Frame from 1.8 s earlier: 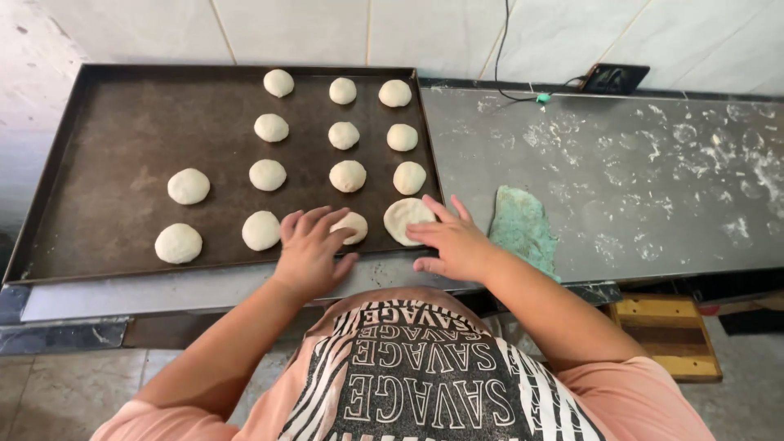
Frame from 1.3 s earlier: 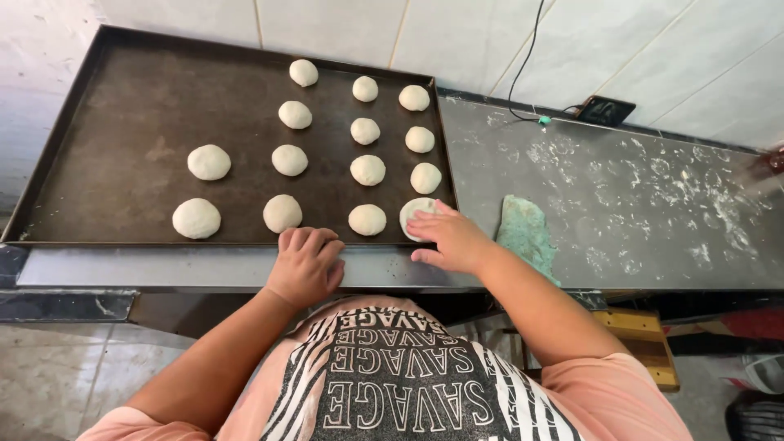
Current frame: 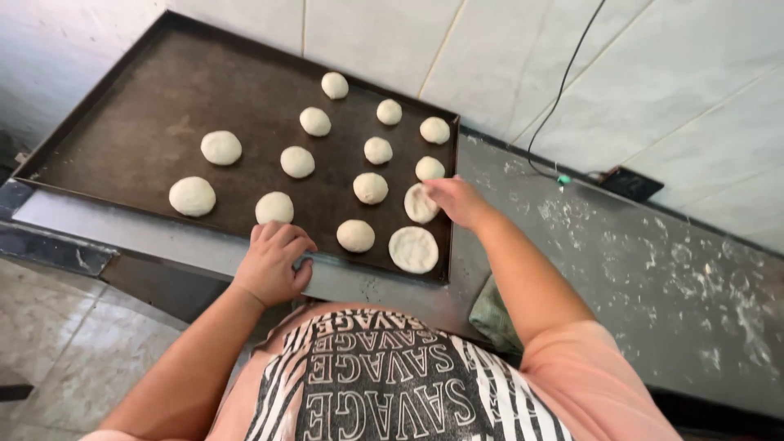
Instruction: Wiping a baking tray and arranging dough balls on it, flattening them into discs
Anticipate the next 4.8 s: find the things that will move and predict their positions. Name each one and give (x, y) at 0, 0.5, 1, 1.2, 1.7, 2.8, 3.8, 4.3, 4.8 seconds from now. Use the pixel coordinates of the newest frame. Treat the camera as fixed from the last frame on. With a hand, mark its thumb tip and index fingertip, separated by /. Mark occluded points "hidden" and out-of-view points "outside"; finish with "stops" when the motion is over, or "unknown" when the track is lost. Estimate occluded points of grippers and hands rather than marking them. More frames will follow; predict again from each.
left hand: (309, 263)/(308, 251) (309, 264)/(308, 251) (310, 263)/(308, 251) (310, 264)/(307, 253) (308, 265)/(307, 254) (428, 251)/(428, 212) (413, 248)/(417, 199) (414, 255)/(412, 213) (435, 207)/(432, 167)
right hand: (421, 203)/(424, 187) (416, 237)/(421, 215) (415, 225)/(408, 210) (410, 220)/(404, 202) (419, 201)/(416, 194) (417, 233)/(425, 210) (414, 226)/(418, 203) (411, 235)/(417, 221) (430, 188)/(436, 169)

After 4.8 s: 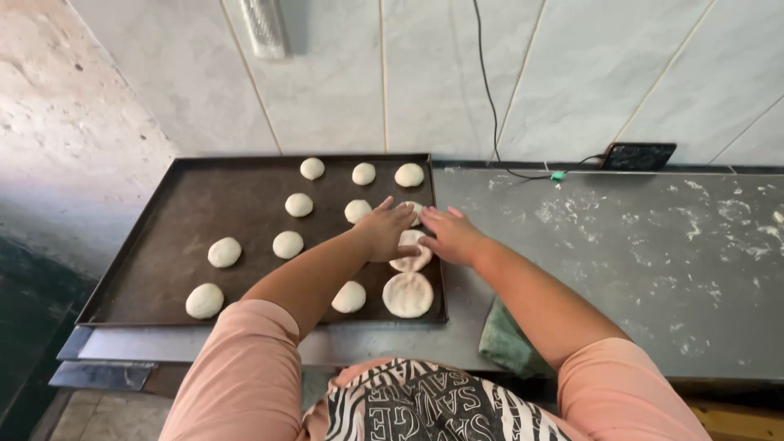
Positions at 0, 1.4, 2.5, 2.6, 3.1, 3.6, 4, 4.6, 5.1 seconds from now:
left hand: (423, 254)/(413, 215) (415, 219)/(403, 195) (409, 239)/(397, 215) (410, 234)/(398, 213) (419, 225)/(406, 195) (436, 223)/(418, 199) (440, 224)/(424, 205) (436, 243)/(426, 211) (424, 240)/(413, 213)
right hand: (415, 237)/(419, 216) (416, 203)/(410, 200) (421, 224)/(422, 218) (419, 223)/(419, 214) (436, 199)/(430, 190) (439, 211)/(443, 203) (438, 216)/(440, 208) stops

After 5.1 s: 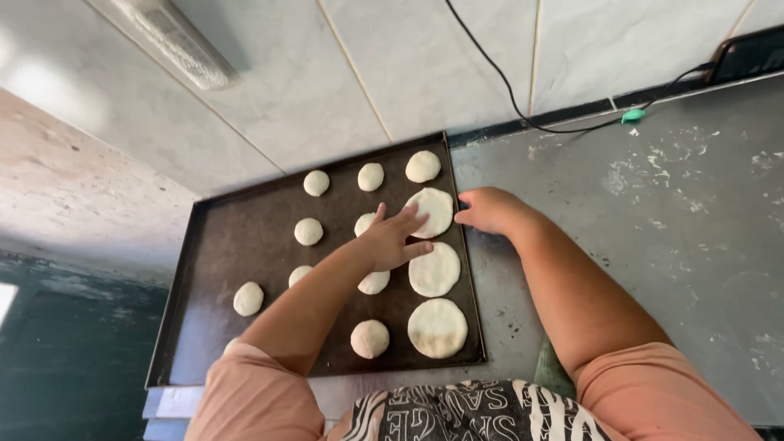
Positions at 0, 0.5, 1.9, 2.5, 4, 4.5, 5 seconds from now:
left hand: (439, 256)/(427, 216) (451, 229)/(443, 191) (453, 165)/(435, 149) (446, 187)/(431, 167) (429, 195)/(417, 171) (436, 190)/(436, 182) (443, 175)/(441, 169)

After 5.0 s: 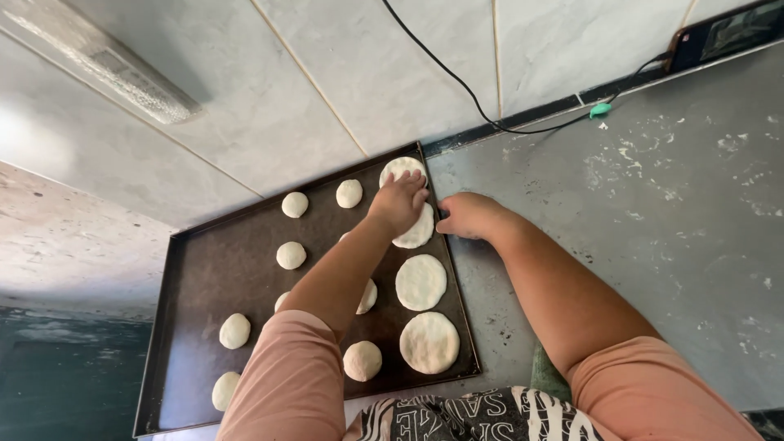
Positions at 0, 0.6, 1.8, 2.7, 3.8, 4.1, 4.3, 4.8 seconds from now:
left hand: (425, 184)/(423, 178) (354, 182)/(353, 179) (378, 199)/(363, 190) (366, 211)/(351, 200) (377, 183)/(366, 181) (377, 185)/(367, 179) (388, 204)/(369, 191) (389, 213)/(367, 199)
right hand: (430, 228)/(445, 209) (433, 231)/(444, 213) (433, 231)/(455, 232) (436, 233)/(453, 229) (432, 230)/(447, 222) (430, 231)/(442, 214) (426, 235)/(444, 225) (433, 230)/(455, 230)

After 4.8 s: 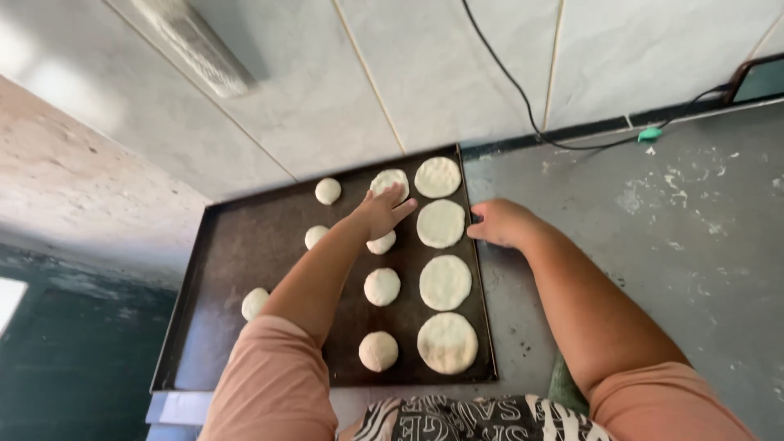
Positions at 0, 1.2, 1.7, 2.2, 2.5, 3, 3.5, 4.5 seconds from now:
left hand: (422, 207)/(401, 191) (415, 200)/(397, 179) (419, 179)/(399, 168) (428, 207)/(409, 192) (415, 202)/(397, 191) (416, 224)/(395, 204) (401, 210)/(384, 186) (238, 320)/(231, 305)
right hand: (465, 229)/(485, 232) (463, 232)/(476, 223) (464, 232)/(475, 218) (466, 235)/(478, 223) (466, 232)/(479, 224) (464, 239)/(476, 223) (464, 237)/(477, 220) (421, 247)/(426, 208)

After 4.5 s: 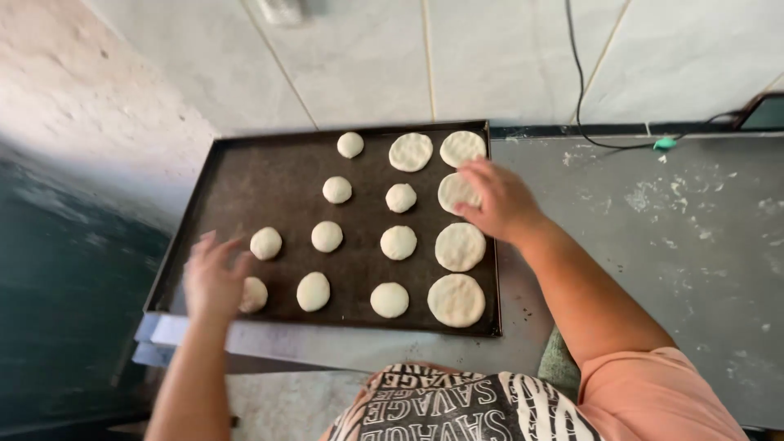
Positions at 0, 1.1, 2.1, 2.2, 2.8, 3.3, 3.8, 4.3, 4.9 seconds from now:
white dough piece: (401, 197) (397, 193) (433, 183) (426, 182) (411, 188) (409, 198) (418, 188) (409, 190) (417, 193)
left hand: (255, 251)/(248, 236) (210, 289)/(194, 284) (213, 286)/(202, 281) stops
right hand: (454, 205)/(464, 169) (374, 215)/(379, 193) (431, 204)/(436, 205) (421, 202)/(431, 200) (397, 198)/(399, 201) (395, 186)/(394, 190) (410, 169)/(411, 175) (410, 204)/(413, 208) (405, 208)/(418, 213)

